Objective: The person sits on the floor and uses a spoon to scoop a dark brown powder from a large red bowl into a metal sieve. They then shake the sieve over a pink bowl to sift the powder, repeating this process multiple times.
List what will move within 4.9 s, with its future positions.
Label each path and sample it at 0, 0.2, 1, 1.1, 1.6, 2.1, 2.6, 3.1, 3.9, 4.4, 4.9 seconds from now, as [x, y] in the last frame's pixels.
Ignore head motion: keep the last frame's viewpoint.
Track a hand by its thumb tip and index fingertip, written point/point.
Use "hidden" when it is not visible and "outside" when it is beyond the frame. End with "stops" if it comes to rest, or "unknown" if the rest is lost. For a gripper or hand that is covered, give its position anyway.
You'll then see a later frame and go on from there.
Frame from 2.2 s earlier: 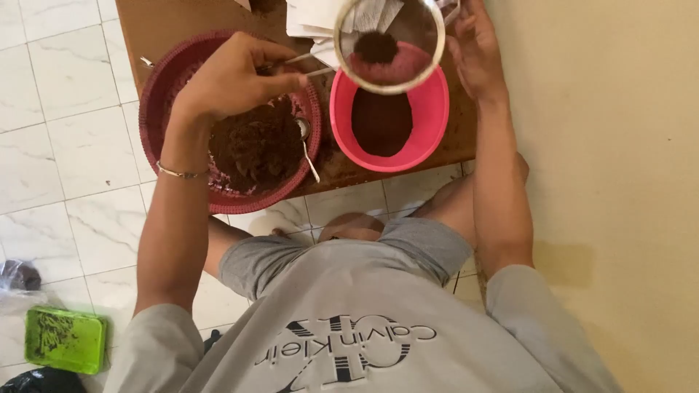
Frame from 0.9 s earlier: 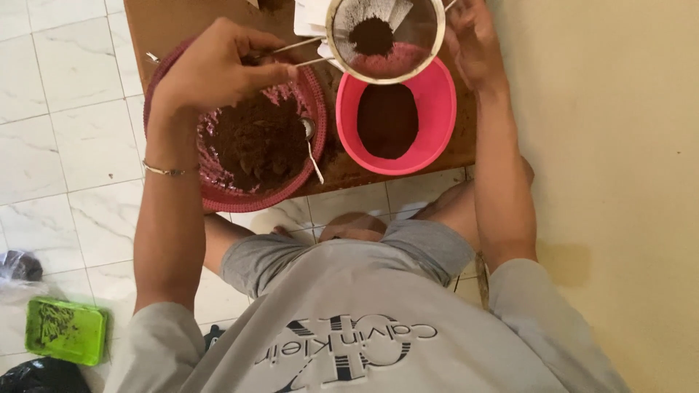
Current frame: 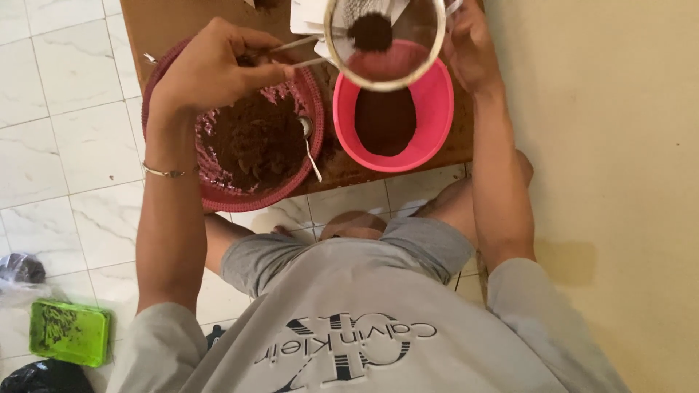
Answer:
round metal sieve with wire handle: [384, 35] [383, 39] [388, 39] [391, 47] [401, 35] [414, 49] [422, 43] [422, 56] [428, 47] [428, 56] [421, 57]
left hand: [288, 77]/[293, 63] [290, 81]/[297, 69] [292, 79]/[299, 72] [294, 87]/[303, 78] [302, 75]/[314, 60] [314, 82]/[326, 71] [323, 75]/[331, 65] [320, 84]/[331, 76] [328, 77]/[338, 71] [324, 86]/[334, 73] [318, 86]/[329, 75]
right hand: [465, 32]/outside [464, 33]/outside [469, 39]/outside [472, 38]/outside [483, 40]/outside [495, 42]/outside [509, 46]/outside [504, 51]/outside [510, 54]/outside [511, 57]/outside [501, 60]/outside

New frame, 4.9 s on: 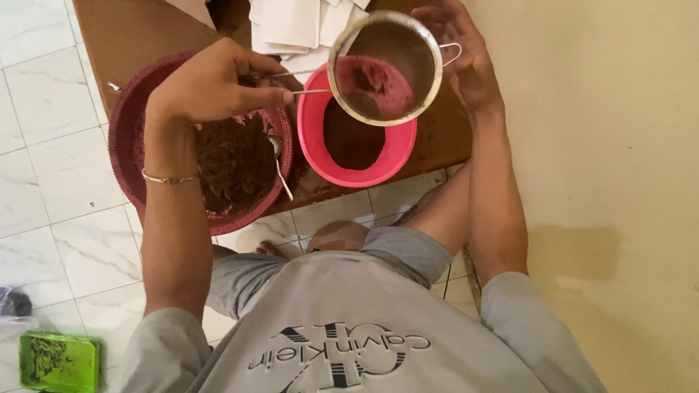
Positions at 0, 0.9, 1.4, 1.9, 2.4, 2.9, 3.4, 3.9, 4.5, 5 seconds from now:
round metal sieve with wire handle: [386, 68] [383, 70] [384, 51] [394, 69] [386, 55] [245, 132] [271, 146] [234, 140] [167, 153] [165, 154]
metal spoon: [278, 166] [278, 166] [278, 166] [278, 166] [278, 166] [278, 166] [278, 166] [279, 175] [226, 186] [230, 174]
left hand: [283, 106]/[294, 92] [283, 105]/[295, 93] [286, 89]/[294, 85] [292, 102]/[299, 95] [284, 95]/[294, 84] [226, 200]/[224, 190] [265, 219]/[261, 207] [232, 213]/[232, 203] [201, 214]/[198, 207] [200, 213]/[199, 206]
right hand: [464, 67]/[430, 0] [467, 66]/outside [469, 68]/[435, 3] [472, 73]/[433, 8] [465, 72]/outside [344, 222]/[339, 214] [316, 182]/[326, 189] [311, 180]/[315, 188] [286, 181]/[288, 176] [284, 172]/[284, 160]

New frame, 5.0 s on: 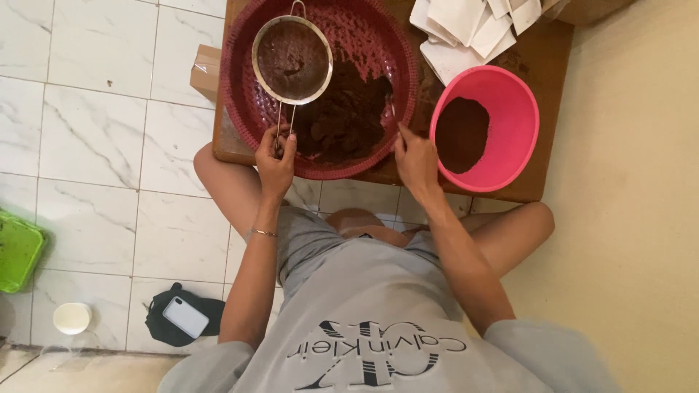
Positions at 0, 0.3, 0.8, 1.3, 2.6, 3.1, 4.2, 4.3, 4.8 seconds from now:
round metal sieve with wire handle: [292, 60] [294, 62] [310, 66] [321, 69] [266, 39] [268, 41] [283, 44] stops
metal spoon: [393, 114] [388, 123] [381, 88] [353, 91] [388, 119] [397, 74] [398, 102] [398, 72] [399, 62]
left hand: [291, 135]/[290, 128] [292, 137]/[291, 130] [300, 139]/[299, 133] [309, 145]/[306, 137] [282, 118]/[278, 114] [284, 121]/[277, 115] [285, 122]/[285, 114] stops
right hand: [402, 135]/[400, 125] [401, 146]/[395, 136] [398, 134]/[392, 116] [376, 126]/[367, 111] [399, 153]/[393, 141] [400, 105]/[399, 96] [408, 133]/[402, 121] [410, 102]/[404, 93] [411, 99]/[406, 83]

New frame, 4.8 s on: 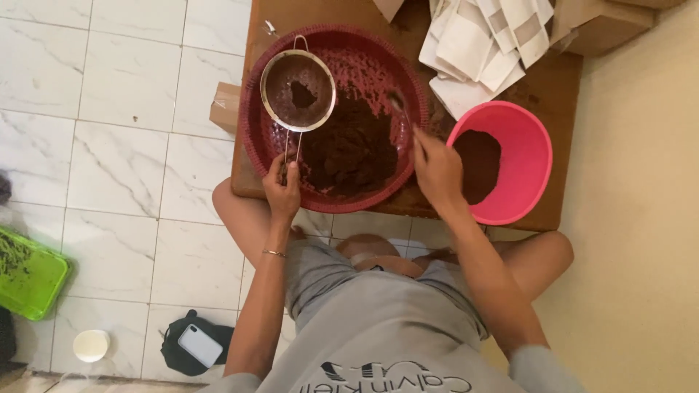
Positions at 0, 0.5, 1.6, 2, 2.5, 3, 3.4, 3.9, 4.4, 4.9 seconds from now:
round metal sieve with wire handle: [298, 91] [294, 92] [294, 90] [294, 89] [291, 92] [292, 91] [290, 90] [286, 85] [287, 89] [290, 88]
metal spoon: [405, 114] [391, 122] [352, 85] [370, 86] [378, 117] [368, 120] [376, 71] [382, 94] [376, 116] [378, 94]
right hand: [416, 142]/[412, 127] [398, 135]/[391, 129] [375, 104]/[363, 99] [387, 106]/[379, 100] [397, 136]/[390, 133] [391, 139]/[382, 136] [389, 89]/[380, 84] [399, 112]/[393, 114] [399, 131]/[390, 129] [396, 114]/[386, 111]

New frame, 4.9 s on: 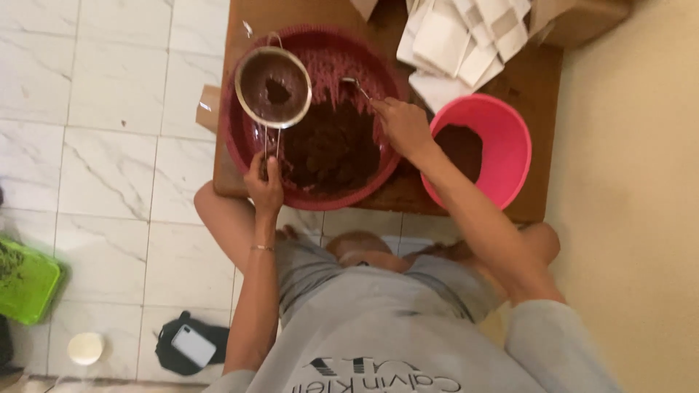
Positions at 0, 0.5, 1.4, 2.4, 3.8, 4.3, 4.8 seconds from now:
round metal sieve with wire handle: [273, 87] [275, 79] [278, 80] [283, 84] [292, 60] stops
metal spoon: [362, 92] [377, 81] [385, 144] [394, 145] [407, 182] stops
left hand: [273, 158]/[276, 152] [275, 152]/[279, 144] [278, 155]/[281, 145] [280, 155]/[281, 146] [288, 130]/[307, 150] [290, 119]/[308, 126] [288, 128]/[308, 127]
right hand: [379, 111]/[370, 109] [388, 99]/[386, 93] [401, 168]/[393, 163] [404, 167]/[400, 155] unknown

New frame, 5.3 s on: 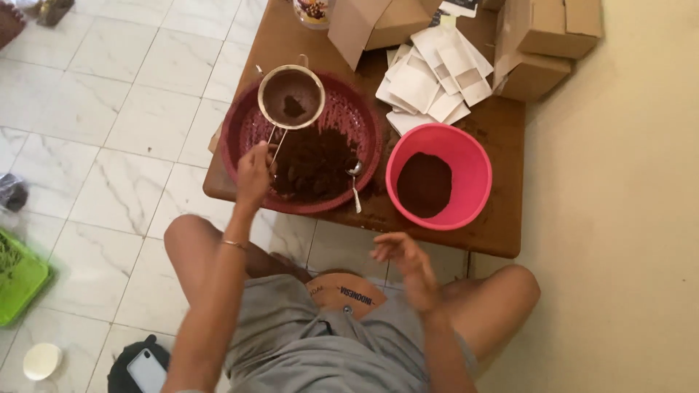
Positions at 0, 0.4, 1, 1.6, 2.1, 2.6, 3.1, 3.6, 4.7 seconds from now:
round metal sieve with wire handle: [292, 96] [298, 100] [296, 128] [334, 133] [335, 108] [334, 124] [371, 97] [435, 124] [450, 138]
left hand: [262, 143]/[275, 159] [274, 160]/[266, 153] [263, 176]/[255, 167] [276, 156]/[266, 149] [275, 131]/[270, 131] [280, 134]/[278, 148] [310, 113]/[308, 123] [363, 127]/[368, 124] [380, 133]/[390, 128]
right hand: [410, 250]/[377, 242] [427, 235]/[421, 222] [473, 218]/[455, 202] [508, 209]/[474, 188] [487, 190]/[461, 171] [462, 188]/[443, 172] [457, 162]/[447, 140] [485, 157]/[482, 119] [484, 171]/[488, 128]

